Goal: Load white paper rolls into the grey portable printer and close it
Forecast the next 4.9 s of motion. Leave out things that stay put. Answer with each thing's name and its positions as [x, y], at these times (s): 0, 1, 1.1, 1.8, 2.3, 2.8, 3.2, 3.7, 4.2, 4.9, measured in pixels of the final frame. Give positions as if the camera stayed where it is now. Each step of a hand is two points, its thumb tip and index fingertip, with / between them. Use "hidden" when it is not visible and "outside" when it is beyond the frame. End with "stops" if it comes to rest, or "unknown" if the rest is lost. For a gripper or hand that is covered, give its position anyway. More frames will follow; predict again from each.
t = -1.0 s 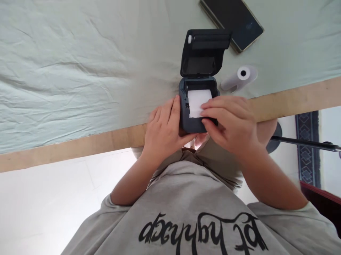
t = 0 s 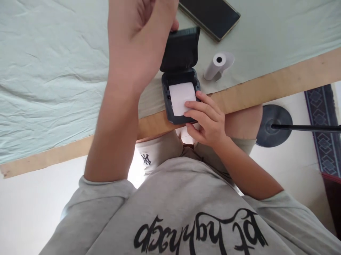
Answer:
grey portable printer: [180, 91] [185, 114] [185, 113] [185, 113] [185, 93] [185, 93] [182, 95] [183, 95] [182, 95] [182, 92]
white paper roll with wide black core: [182, 98] [185, 105] stops
left hand: outside/[180, 22] [210, 62]/[194, 75] [209, 63]/[195, 75] [207, 62]/[194, 75] [200, 34]/[199, 59] [178, 115]/[164, 83] [187, 125]/[166, 89] [191, 124]/[165, 89] [190, 125]/[165, 89] [187, 122]/[164, 88]
right hand: [188, 122]/[182, 117] [197, 122]/[207, 128] [203, 111]/[211, 115] [204, 100]/[212, 97] [207, 94]/[211, 100] [202, 92]/[212, 99] [201, 104]/[193, 88] [204, 107]/[191, 86] [204, 106]/[190, 88] [199, 97]/[201, 78]

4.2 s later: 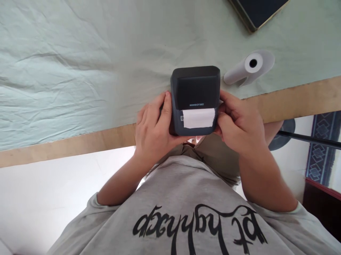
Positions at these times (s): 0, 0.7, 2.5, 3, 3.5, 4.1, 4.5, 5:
white paper roll with wide black core: [198, 118] [198, 118] hidden [293, 52] [311, 56] stops
left hand: [198, 137]/[175, 91] [198, 137]/[174, 90] [174, 138]/[175, 95] [176, 133]/[176, 92] [178, 131]/[176, 92] [177, 130]/[176, 92] stops
right hand: [218, 117]/[205, 92] [218, 109]/[224, 86] unknown

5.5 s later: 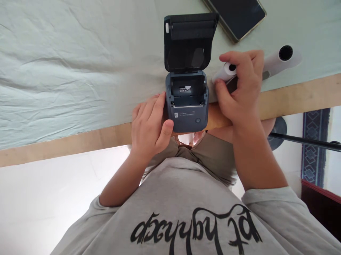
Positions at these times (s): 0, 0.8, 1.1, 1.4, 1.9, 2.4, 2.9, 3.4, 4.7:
grey portable printer: [187, 94] [183, 99] [184, 101] [184, 99] [186, 96] [187, 96] [187, 98] [188, 100] [188, 102]
white paper roll with narrow core: [225, 72] [202, 79] [190, 81] [183, 98] [187, 103] [188, 105] [189, 106] [190, 114] [190, 114]
left hand: [172, 123]/[170, 93] [172, 126]/[169, 95] [173, 127]/[167, 96] [174, 125]/[169, 96] [177, 120]/[169, 93] [186, 118]/[170, 83] [184, 119]/[170, 84] [188, 124]/[181, 88] [191, 132]/[170, 89]
right hand: [215, 85]/[218, 59] [202, 91]/[207, 83] [194, 89]/[189, 84] [192, 107]/[188, 110] [192, 131]/[186, 124] [207, 131]/[207, 115] [232, 72]/[226, 36] [200, 93]/[204, 74] [209, 92]/[204, 72]

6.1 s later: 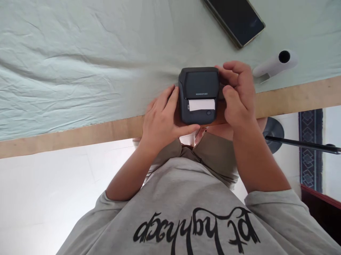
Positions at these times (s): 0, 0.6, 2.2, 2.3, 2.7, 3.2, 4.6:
white paper roll with wide black core: [275, 64] [275, 64] [275, 64] [275, 64] [275, 64] [278, 64] [210, 82]
white paper roll with narrow core: [201, 105] [201, 105] [252, 64] [245, 66] [231, 69] [234, 69] [234, 69]
left hand: [201, 128]/[180, 88] [196, 120]/[181, 89] [190, 117]/[179, 90] stops
right hand: [221, 90]/[220, 69] [226, 56]/[227, 58] [230, 76]/[248, 65] [229, 78]/[245, 63] [223, 87]/[243, 55] [253, 75]/[290, 51] [206, 90]/[210, 77]

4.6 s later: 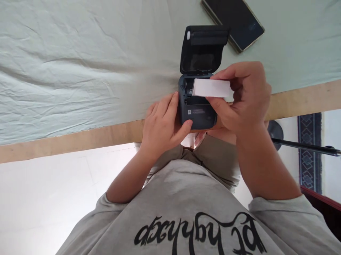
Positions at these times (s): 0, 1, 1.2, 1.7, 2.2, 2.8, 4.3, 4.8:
grey portable printer: [198, 99] [197, 98] [197, 98] [197, 98] [198, 94] [205, 94] [197, 120] [200, 99]
white paper roll with wide black core: [212, 89] [202, 82] [200, 82] [197, 97] [202, 100] [208, 103] [205, 112] [202, 111]
left hand: [192, 122]/[181, 93] [193, 121]/[181, 93] [192, 122]/[180, 94] [192, 122]/[182, 93] [191, 120]/[178, 93] [194, 8]/[184, 2] [233, 68]/[215, 80] unknown
right hand: [208, 95]/[211, 82] [208, 91]/[205, 86] [205, 88]/[203, 86] [209, 102]/[205, 106] [207, 118]/[202, 118] [210, 117]/[205, 120] [211, 117]/[205, 119] [217, 116]/[221, 117]

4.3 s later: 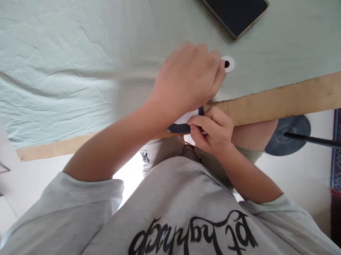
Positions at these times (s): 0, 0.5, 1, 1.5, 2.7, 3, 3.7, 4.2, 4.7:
grey portable printer: [184, 124] [183, 103] stops
right hand: [195, 122]/[187, 125] [200, 122]/[205, 123] [211, 107]/[213, 110] [209, 109]/[215, 108] [208, 108]/[214, 109] [294, 120]/[270, 83] unknown

